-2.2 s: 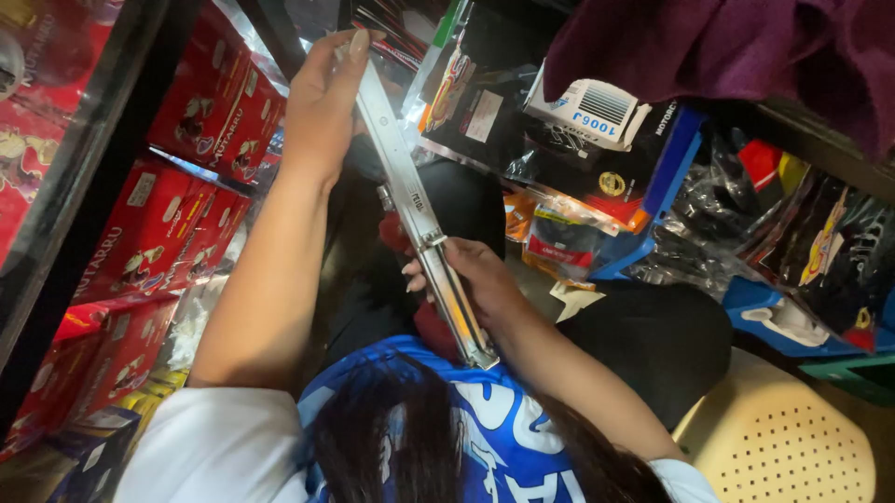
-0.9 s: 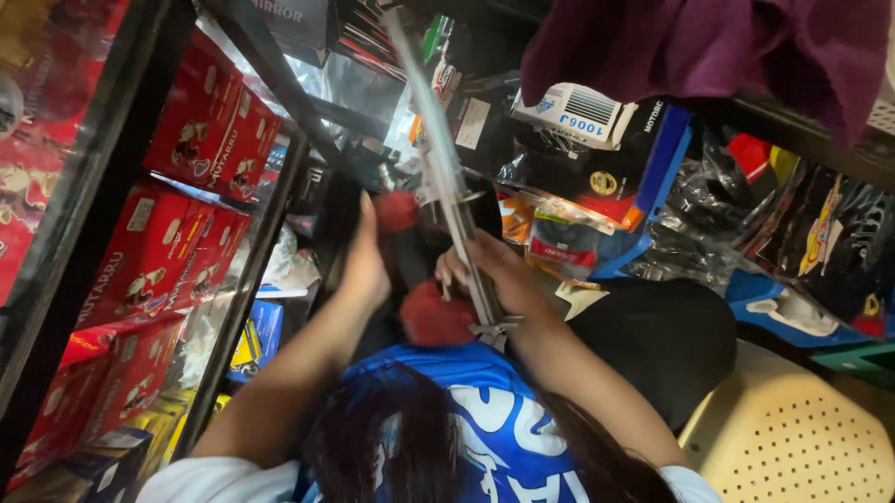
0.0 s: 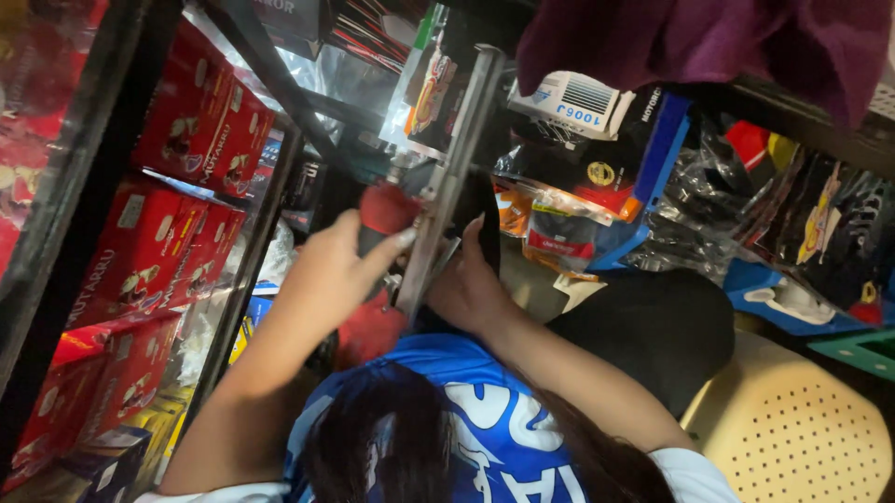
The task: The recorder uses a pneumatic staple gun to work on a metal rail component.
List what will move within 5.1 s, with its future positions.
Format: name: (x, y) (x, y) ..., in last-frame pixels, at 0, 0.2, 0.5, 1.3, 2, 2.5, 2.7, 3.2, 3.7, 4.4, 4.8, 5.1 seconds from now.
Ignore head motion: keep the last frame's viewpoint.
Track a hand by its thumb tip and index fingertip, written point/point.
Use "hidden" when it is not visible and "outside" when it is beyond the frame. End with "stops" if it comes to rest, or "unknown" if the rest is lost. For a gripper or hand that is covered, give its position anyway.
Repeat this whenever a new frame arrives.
red pneumatic staple gun with silver magazine: (413, 245) (388, 243) (388, 248) (399, 210) (380, 238) (406, 238) (407, 239) (407, 236) (406, 247) stops
long strip of staples: (445, 263) (444, 271) (506, 259) hidden hidden (659, 192) (655, 200) (655, 212) (579, 240) (514, 247) (512, 255) (469, 252)
left hand: (406, 239)/(360, 242) (371, 224)/(372, 215) (349, 216)/(368, 228) (371, 231)/(420, 204) (379, 242)/(387, 223) (390, 236)/(397, 223) (393, 240)/(400, 225) (395, 239)/(403, 222) (392, 248)/(399, 230) stops
right hand: (479, 219)/(415, 227) (444, 239)/(422, 230) (504, 224)/(483, 223) (471, 287)/(476, 257) (469, 284)/(471, 251) (653, 209)/(662, 169) (651, 216)/(661, 187) (664, 196)/(685, 166) (580, 234)/(594, 187) (502, 265)/(511, 219) (497, 269)/(503, 230) (484, 283)/(481, 242)

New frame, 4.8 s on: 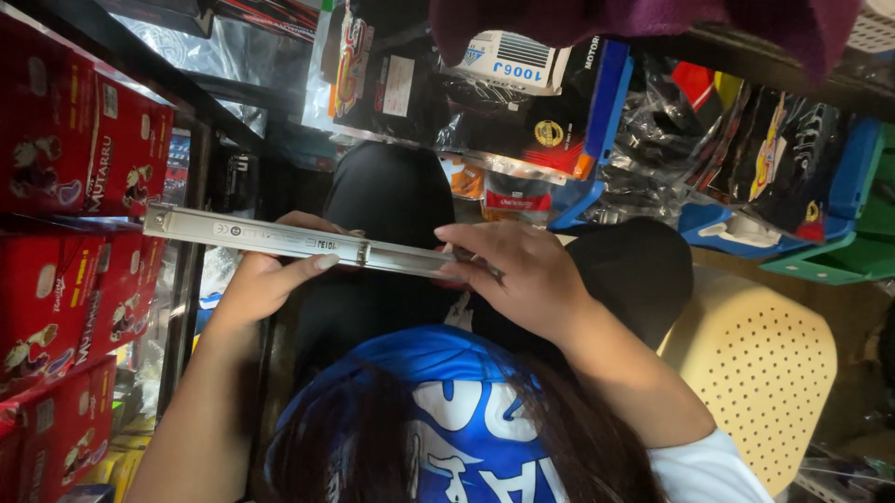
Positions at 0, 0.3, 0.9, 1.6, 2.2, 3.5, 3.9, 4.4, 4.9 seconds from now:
red pneumatic staple gun with silver magazine: (340, 251) (344, 251) (343, 251) (345, 259) (340, 263) (367, 259) (359, 262) (353, 258) (338, 257)
long strip of staples: (459, 256) (411, 258) (400, 258) (422, 270) (408, 274) hidden hidden hidden hidden
left hand: (330, 260)/(336, 235) (336, 259)/(338, 235) (336, 260)/(341, 236) (331, 268)/(334, 240) (327, 274)/(329, 251) outside/(130, 126) (103, 171)/(203, 144) (144, 150)/(224, 146) (195, 183)/(199, 205)
right hand: (446, 271)/(443, 231) (435, 287)/(421, 247) (427, 286)/(414, 248) (468, 227)/(458, 211) (430, 334)/(406, 233) (468, 304)/(443, 270) (466, 310)/(442, 273) (455, 304)/(436, 268) (447, 299)/(435, 267)

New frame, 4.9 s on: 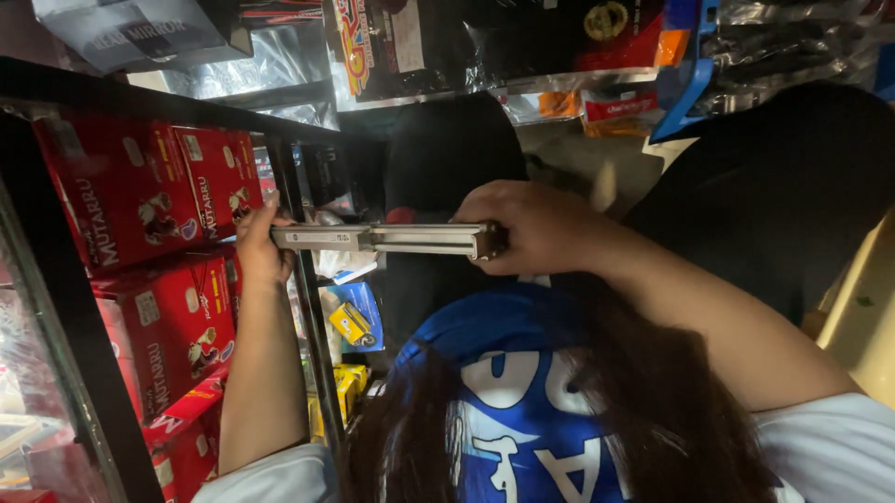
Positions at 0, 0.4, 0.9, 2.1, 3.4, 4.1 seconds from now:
red pneumatic staple gun with silver magazine: (385, 238) (380, 236) (389, 204) (404, 221) (406, 240) (411, 251)
left hand: (267, 201)/(276, 218) (256, 195)/(265, 211) (256, 194)/(271, 201) (247, 232)/(270, 252) (262, 247)/(274, 263) (267, 252)/(282, 270)
right hand: (479, 262)/(460, 230) (478, 267)/(454, 227) (477, 201)/(506, 141) (416, 212)/(428, 247) (411, 248)/(404, 250) (414, 268)/(408, 268)

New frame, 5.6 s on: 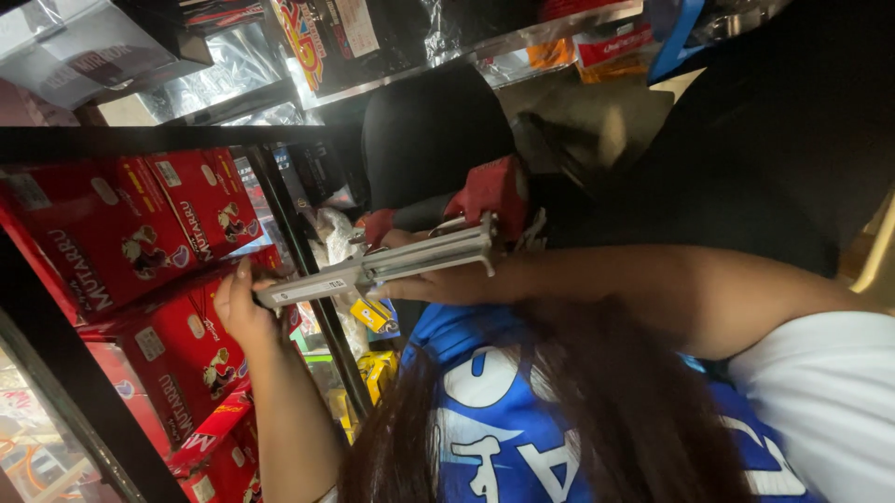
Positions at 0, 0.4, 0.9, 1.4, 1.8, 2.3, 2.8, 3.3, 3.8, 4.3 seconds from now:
red pneumatic staple gun with silver magazine: (392, 256) (390, 256) (386, 247) (381, 229) (380, 227) (386, 215) (387, 214) (384, 233) (358, 241) (277, 249)
left hand: (240, 269)/(257, 281) (226, 272)/(248, 292) (239, 267)/(257, 285) (223, 261)/(243, 274) (226, 267)/(240, 262) (237, 295)/(251, 306) (251, 291)/(269, 318) (260, 290)/(267, 306) (248, 295)/(259, 306) (264, 353)/(260, 259)
right hand: (383, 299)/(383, 270) (384, 292)/(382, 264) (379, 280)/(387, 261) (380, 211)/(385, 244) (379, 202)/(409, 248) (393, 178)/(427, 235) (388, 177)/(408, 239) (390, 204)/(437, 259) (400, 255)/(364, 199) (357, 244)/(335, 194)

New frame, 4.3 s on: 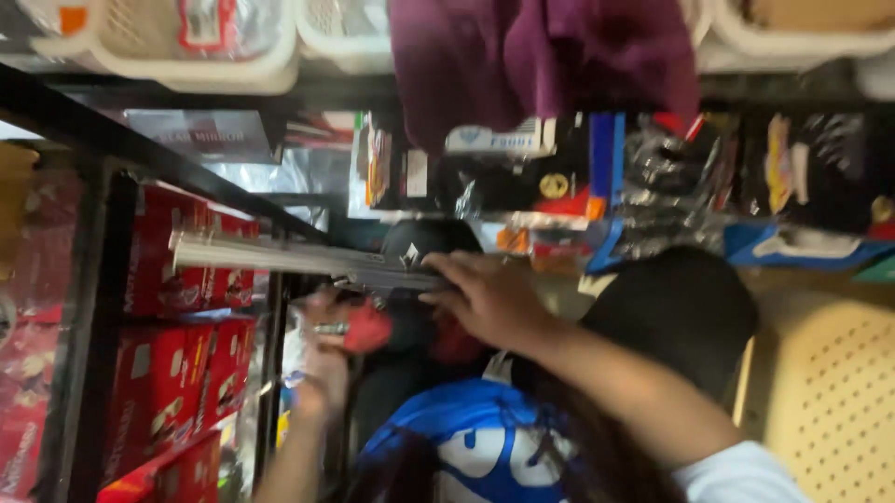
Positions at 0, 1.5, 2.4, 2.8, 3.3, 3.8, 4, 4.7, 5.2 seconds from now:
red pneumatic staple gun with silver magazine: (371, 286) (419, 278) (427, 274) (422, 275) (434, 272) (434, 273) (434, 271) (439, 273) (430, 277)
short strip of staples: hidden outside outside outside outside outside (838, 8) (604, 213) (530, 277)
purple cloth: (538, 63) (538, 63) (538, 63) (538, 63) (533, 10) (546, 30) stops
left hand: (295, 375)/(313, 299) (407, 321)/(418, 313) (403, 328)/(405, 271) (397, 326)/(412, 275) (395, 327)/(417, 279) (399, 324)/(421, 275) (397, 324)/(419, 273) (397, 318)/(414, 271) (407, 326)/(412, 284)
right hand: (427, 303)/(429, 263) (446, 287)/(471, 267) (450, 308)/(453, 300) (458, 305)/(470, 292) outside outside outside outside (543, 278)/(528, 266)

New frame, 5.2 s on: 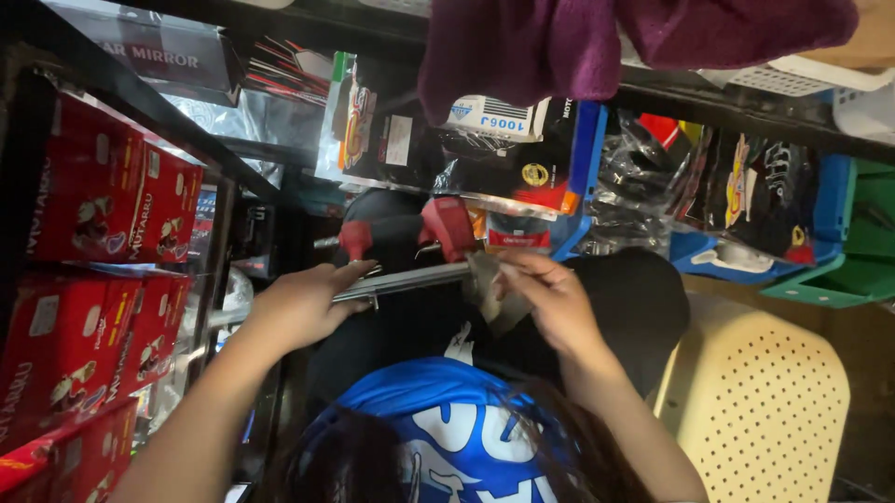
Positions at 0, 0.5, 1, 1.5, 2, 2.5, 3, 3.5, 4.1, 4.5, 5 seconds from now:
red pneumatic staple gun with silver magazine: (392, 258) (376, 274) (365, 288) (363, 290) (363, 289) (372, 283) (377, 284) (375, 284) (378, 281) (373, 251) (365, 260)
short strip of staples: (503, 272) (484, 261) (395, 263) (390, 265) (405, 263) (426, 262) hidden hidden hidden hidden hidden
left hand: (361, 308)/(371, 263) (365, 316)/(369, 273) (360, 323)/(362, 272) (360, 325)/(363, 275) (360, 325)/(362, 273) (338, 325)/(333, 257) (334, 337)/(285, 301) (212, 252)/(251, 215) (234, 252)/(286, 225) (265, 244)/(272, 250) (257, 225)/(262, 256)
right hand: (509, 274)/(495, 260) (498, 267)/(500, 233) (429, 274)/(423, 258) (425, 271)/(416, 253) (439, 287)/(426, 244) (441, 277)/(447, 230) (442, 284)/(453, 237) (436, 288)/(448, 245) (437, 285)/(448, 243) (436, 272)/(445, 224) (431, 256)/(431, 237)

